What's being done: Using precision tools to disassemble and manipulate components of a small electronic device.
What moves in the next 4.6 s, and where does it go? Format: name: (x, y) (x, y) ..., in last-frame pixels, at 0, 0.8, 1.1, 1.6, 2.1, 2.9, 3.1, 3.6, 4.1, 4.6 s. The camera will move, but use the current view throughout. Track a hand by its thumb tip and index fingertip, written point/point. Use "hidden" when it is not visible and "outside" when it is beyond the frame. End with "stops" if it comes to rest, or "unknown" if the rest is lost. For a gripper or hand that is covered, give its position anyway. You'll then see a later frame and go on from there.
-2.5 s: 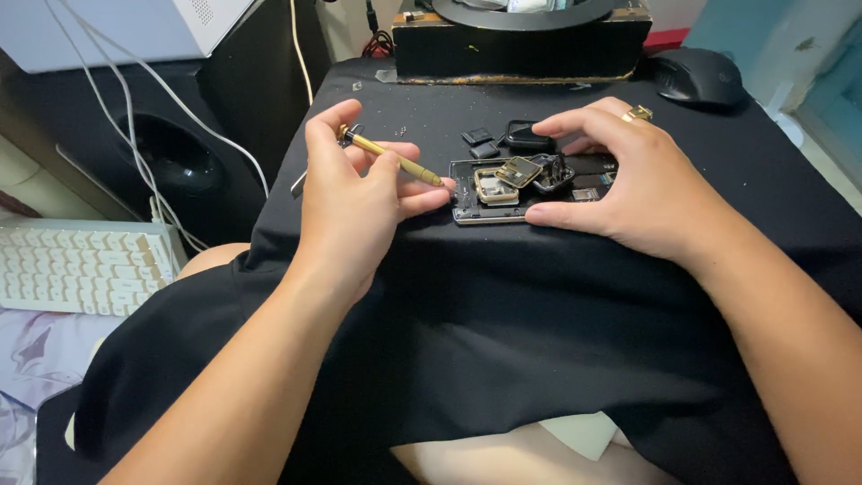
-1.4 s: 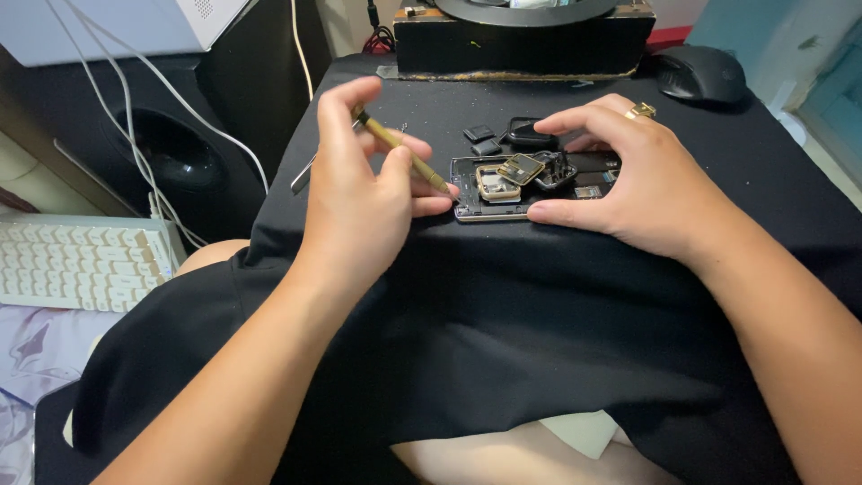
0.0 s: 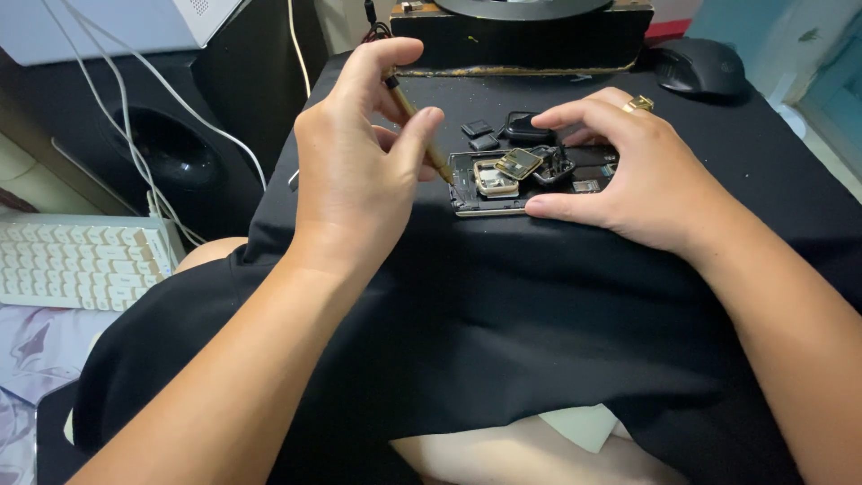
gold precision screwdriver: (420, 132) (455, 129) (459, 124) (456, 126) (487, 110) (502, 103) (513, 99) (427, 122) (438, 131) (453, 132)
left hand: (437, 114)/(421, 53) (469, 112)/(496, 48) (455, 123)/(503, 33) (467, 133)/(492, 42) (484, 99)/(451, 53) (506, 98)/(483, 32) (518, 102)/(506, 18) (444, 127)/(411, 32) (453, 143)/(433, 48) (452, 140)/(459, 46)
right hand: (535, 214)/(534, 130) (536, 212)/(534, 129) (537, 214)/(535, 130) (534, 211)/(532, 132) (549, 178)/(545, 149) (556, 170)/(562, 169) (553, 174)/(559, 169) (542, 212)/(549, 88) stops

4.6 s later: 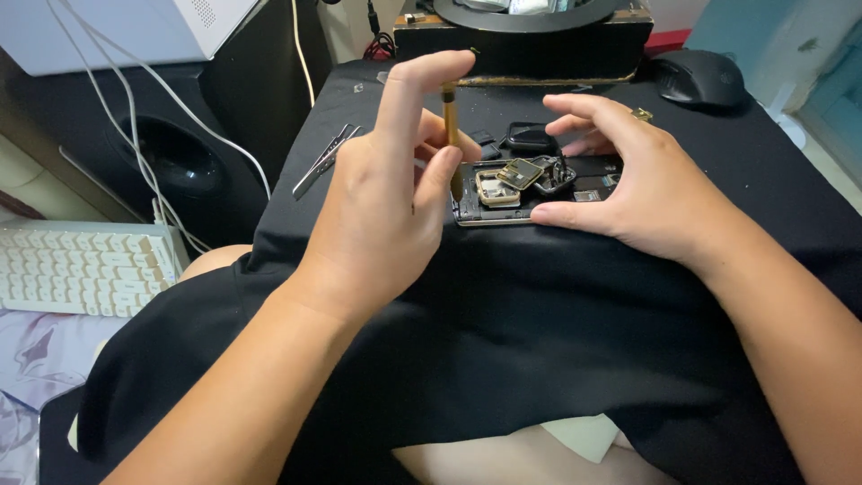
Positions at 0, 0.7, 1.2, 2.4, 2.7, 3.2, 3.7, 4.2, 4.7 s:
gold precision screwdriver: (454, 144) (457, 142) (351, 92) (354, 90) (352, 91) (369, 93) (387, 108) (430, 117) (417, 118)
opened smartphone: (548, 191) (548, 192) (547, 192) (546, 213) (547, 213) (534, 210) (542, 203) (555, 198) (549, 194)
left hand: (453, 152)/(460, 61) (470, 150)/(470, 67) (363, 97)/(309, 24) (348, 78)/(329, 30) (351, 85)/(326, 33) (367, 88)/(326, 35) (386, 99)/(339, 58) (428, 106)/(389, 70) (416, 106)/(377, 76)
right hand: (542, 220)/(545, 102) (541, 221)/(546, 105) (541, 227)/(546, 98) (522, 188)/(580, 125) (644, 212)/(513, 170) (558, 286)/(472, 174) (488, 253)/(500, 135) (561, 219)/(546, 153) (551, 185)/(549, 178)

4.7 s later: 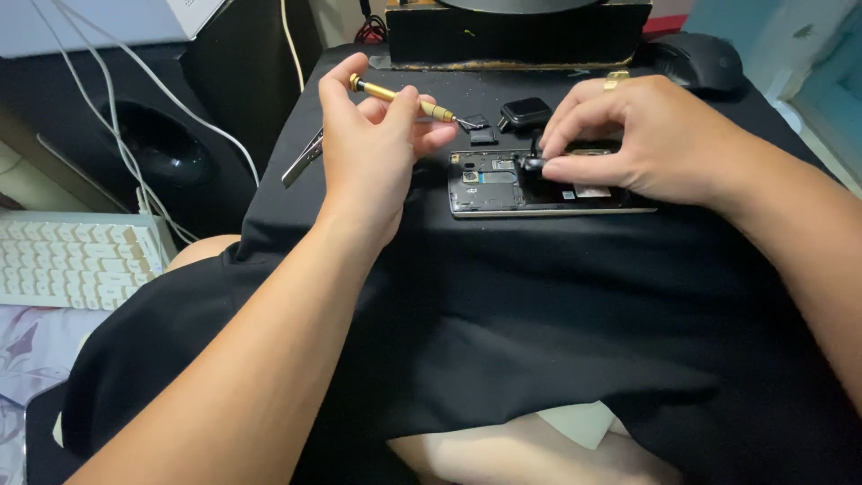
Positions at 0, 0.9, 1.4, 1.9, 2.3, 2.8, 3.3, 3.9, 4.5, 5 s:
gold precision screwdriver: (411, 104) (414, 103) (413, 104) (413, 103) (414, 104) (414, 104) (454, 101) (455, 102) (457, 93) (458, 87)
black smartwatch casing: (541, 166) (541, 173) (503, 168) stops
gold-edged watch circuit module: (582, 163) (582, 163) (587, 161) (591, 159) (555, 163) (546, 178) stops
rose-gold smartwatch casing: (494, 177) (494, 177) (543, 174) (596, 171) (591, 159) (598, 167) stops
left hand: (409, 90)/(368, 59) (411, 90)/(370, 59) (410, 90)/(368, 60) (409, 89)/(371, 59) (411, 90)/(372, 59) (412, 91)/(372, 59) (445, 85)/(392, 42) (456, 78)/(399, 36) (465, 72)/(401, 8) (471, 71)/outside
right hand: (548, 172)/(546, 166) (546, 195)/(540, 182) (501, 194)/(499, 179) (579, 194)/(564, 136) (540, 198)/(529, 137) (585, 198)/(571, 132) (526, 149)/(538, 121) (533, 141)/(547, 142) (527, 155)/(554, 158) (523, 164)/(546, 166)

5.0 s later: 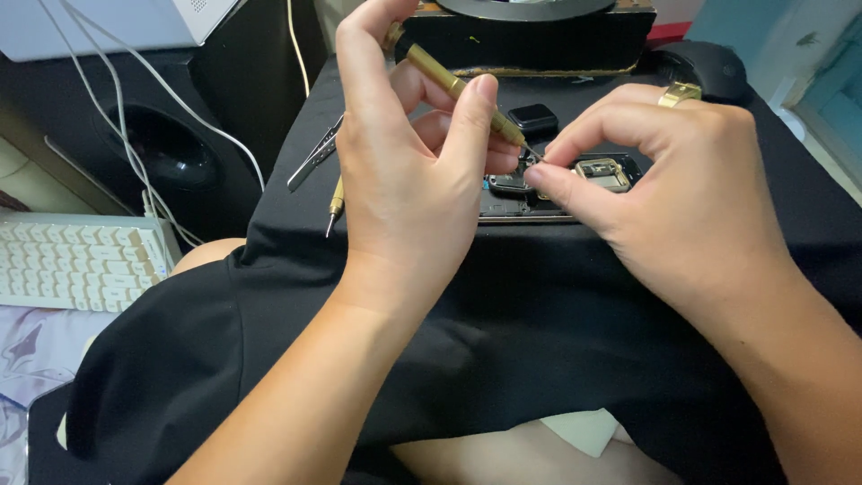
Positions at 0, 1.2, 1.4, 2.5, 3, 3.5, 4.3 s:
gold precision screwdriver: (469, 97) (452, 90) (455, 88) (353, 64) (355, 73) (356, 74) (414, 125)
left hand: (482, 82)/(422, 11) (450, 88)/(452, 19) (455, 91)/(457, 19) (363, 57)/(319, 19) (359, 62)/(331, 5) (359, 64)/(332, 8) (420, 106)/(380, 36)
right hand: (531, 173)/(554, 175) (574, 222)/(572, 158) (573, 220)/(571, 160) (573, 220)/(572, 163) (572, 219)/(574, 165) (573, 219)/(572, 167) (572, 220)/(563, 158)

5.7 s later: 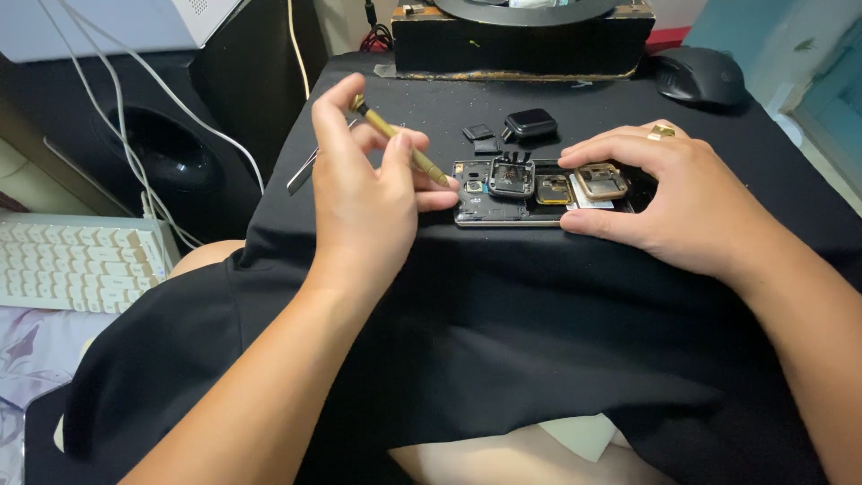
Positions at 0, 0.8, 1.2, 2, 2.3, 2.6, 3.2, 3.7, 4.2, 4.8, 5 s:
gold precision screwdriver: (407, 151) (409, 156) (417, 146) (470, 132) (465, 131) (458, 131) (460, 130) (426, 121) (356, 74) (360, 80) (361, 72)
left hand: (403, 138)/(365, 84) (399, 144)/(371, 89) (412, 136)/(390, 65) (478, 146)/(500, 61) (478, 142)/(486, 53) (459, 134)/(472, 55) (460, 135)/(481, 51) (445, 139)/(408, 29) (357, 72)/(330, 13) (358, 81)/(334, 14) (367, 76)/(329, 15)

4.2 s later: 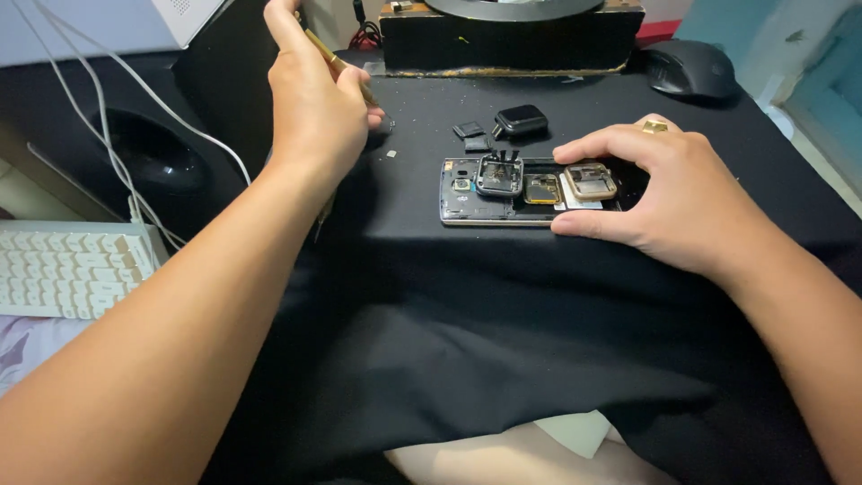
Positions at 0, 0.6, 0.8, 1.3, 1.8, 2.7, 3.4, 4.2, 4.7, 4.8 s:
gold precision screwdriver: (342, 73) (347, 78) (347, 70) (450, 159) (447, 158) (462, 156) (535, 122) (527, 136) (517, 134) (517, 133)
left hand: (343, 70)/(314, 10) (345, 80)/(318, 12) (353, 74)/(313, 13) (463, 164)/(424, 88) (456, 164)/(420, 85) (475, 172)/(452, 81) (543, 137)/(601, 64) (533, 157)/(586, 74) (523, 161)/(566, 70) (520, 151)/(571, 56)

